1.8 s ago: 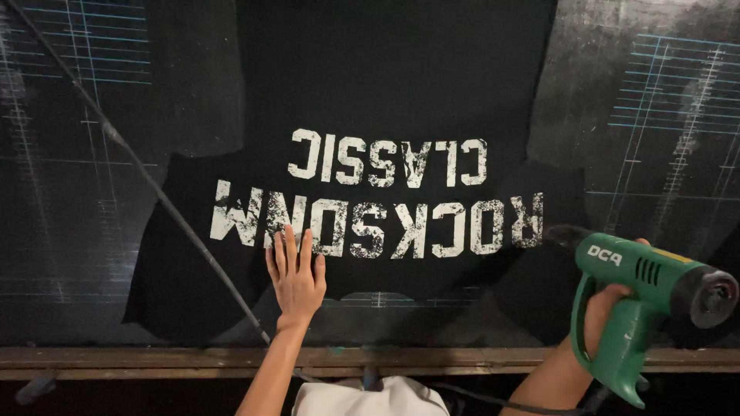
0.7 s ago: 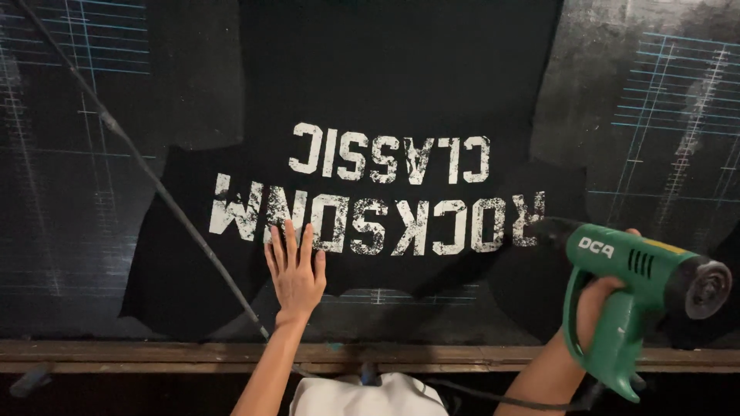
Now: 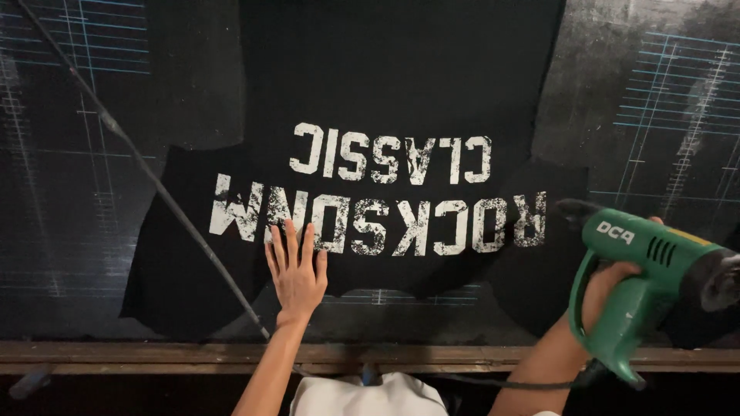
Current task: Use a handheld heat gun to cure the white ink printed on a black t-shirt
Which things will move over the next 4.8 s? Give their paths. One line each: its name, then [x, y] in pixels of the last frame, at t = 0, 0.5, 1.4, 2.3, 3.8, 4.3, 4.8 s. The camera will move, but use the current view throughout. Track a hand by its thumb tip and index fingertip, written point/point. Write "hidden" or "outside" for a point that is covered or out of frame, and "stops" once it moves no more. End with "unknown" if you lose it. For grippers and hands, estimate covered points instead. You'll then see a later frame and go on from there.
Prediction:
green heat gun: [645, 268] [632, 296] [608, 263] [579, 285] [608, 279] [605, 303] [558, 323]
right hand: [658, 272]/[664, 230] [630, 298]/[658, 270] [622, 254]/[614, 213] [604, 267]/[580, 229] [605, 271]/[625, 230] [626, 300]/[626, 262] [581, 285]/[561, 274]

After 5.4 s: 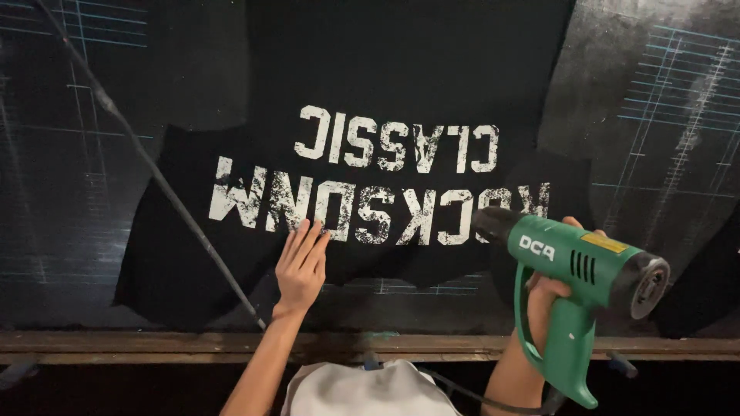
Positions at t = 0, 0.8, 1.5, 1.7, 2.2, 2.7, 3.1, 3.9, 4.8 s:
green heat gun: [573, 281] [550, 275] [554, 286] [552, 292] [545, 305] [531, 306] [519, 295] [512, 294] [613, 205]
left hand: [320, 243]/[329, 233] [344, 238]/[330, 206] [346, 237]/[329, 206] [345, 236]/[329, 205] [334, 244]/[328, 225] [329, 241]/[327, 235] [341, 239]/[332, 213] [336, 244]/[328, 218] [345, 237]/[333, 208]
right hand: [599, 263]/[603, 236] [524, 272]/[580, 225] [527, 275]/[587, 239] [537, 295]/[585, 249] [528, 306]/[575, 262] [514, 307]/[549, 256] [506, 302]/[552, 246] [497, 302]/[543, 241] [601, 202]/[606, 159]

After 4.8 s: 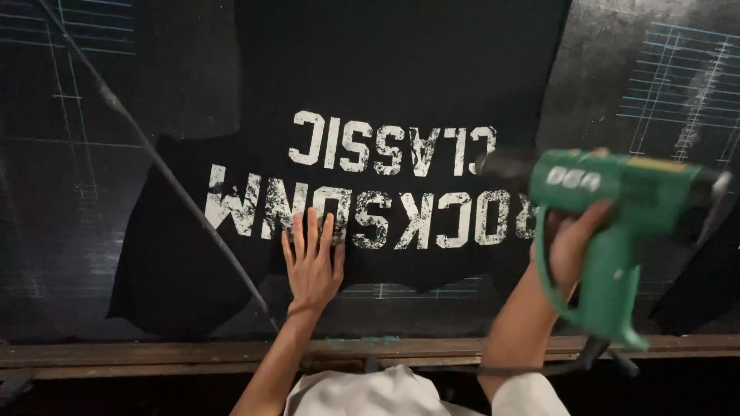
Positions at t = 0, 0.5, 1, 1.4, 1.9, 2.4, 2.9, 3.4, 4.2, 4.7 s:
green heat gun: [616, 210] [616, 162] [593, 170] [600, 170] [593, 194] [586, 209] [594, 199] [598, 184] [556, 179] [563, 196]
right hand: [604, 208]/[609, 163] [599, 149]/[617, 127] [570, 157]/[603, 129] [576, 155]/[613, 130] [570, 184]/[606, 159] [568, 184]/[602, 160] [578, 181]/[611, 157] [576, 167]/[608, 138] [527, 157]/[575, 121] [540, 183]/[577, 152]

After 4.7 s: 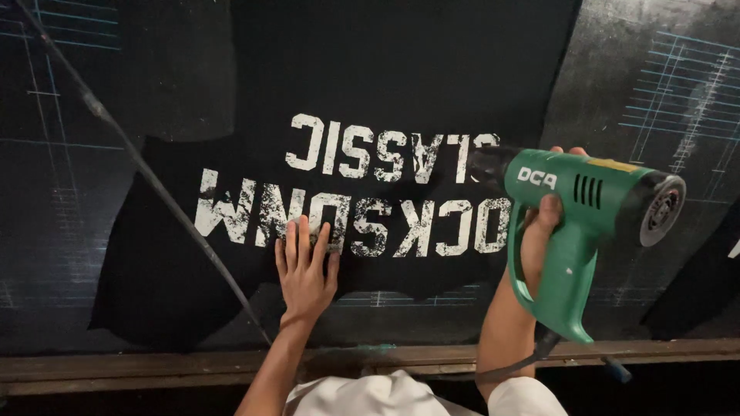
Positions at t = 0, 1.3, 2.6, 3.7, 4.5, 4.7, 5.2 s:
green heat gun: [575, 210] [536, 198] [538, 200] [487, 208] [484, 222] [489, 209] [502, 201]
left hand: [337, 251]/[330, 224] [338, 249]/[327, 223] [334, 248]/[328, 220] [323, 264]/[308, 249] [331, 258]/[326, 241] [336, 253]/[330, 229] [335, 252]/[330, 228]
right hand: [551, 196]/[591, 165] [505, 178]/[565, 143] [508, 176]/[572, 147] [457, 192]/[517, 142] [453, 212]/[506, 160] [458, 194]/[518, 148] [473, 183]/[539, 145]

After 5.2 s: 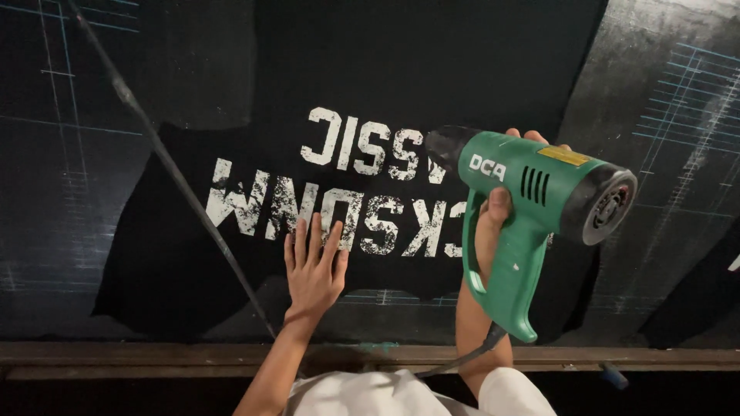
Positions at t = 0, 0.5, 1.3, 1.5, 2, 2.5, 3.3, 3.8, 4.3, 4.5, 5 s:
green heat gun: [525, 203] [517, 212] [482, 172] [471, 165] [471, 185] [468, 199] [478, 166] [473, 209] [464, 211] [456, 202] [372, 180]
left hand: [346, 247]/[343, 222] [344, 249]/[338, 225] [342, 250]/[336, 226] [340, 253]/[334, 229] [335, 255]/[330, 256] [336, 253]/[331, 254] [346, 246]/[342, 223] [343, 249]/[332, 222] [326, 245]/[313, 217] [312, 218]/[295, 186] [247, 185]/[226, 150]
right hand: [497, 184]/[567, 149] [477, 188]/[545, 138] [447, 162]/[516, 111] [439, 154]/[504, 100] [440, 178]/[499, 121] [448, 198]/[483, 137] [442, 155]/[518, 102] [429, 194]/[499, 136] [421, 199]/[497, 143] [410, 184]/[498, 140] [317, 156]/[410, 108]

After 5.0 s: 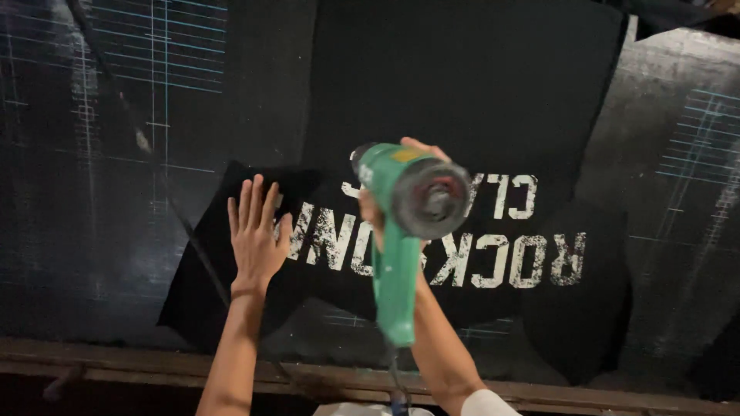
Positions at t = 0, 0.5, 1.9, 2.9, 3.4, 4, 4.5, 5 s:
green heat gun: [402, 210] [315, 230] [347, 241] [323, 250] [344, 243] [348, 212] [335, 223] [341, 218]
left hand: [292, 214]/[278, 185] [269, 210]/[251, 183] [283, 213]/[269, 187] [252, 216]/[243, 187] [291, 217]/[260, 185] [289, 209]/[262, 181] [274, 208]/[248, 182] [269, 209]/[248, 183]
right hand: [358, 191]/[435, 153] [305, 211]/[338, 183] [339, 226]/[370, 198] [321, 233]/[327, 211] [337, 233]/[355, 203] [345, 203]/[354, 176] [330, 211]/[337, 184] [332, 211]/[345, 179]

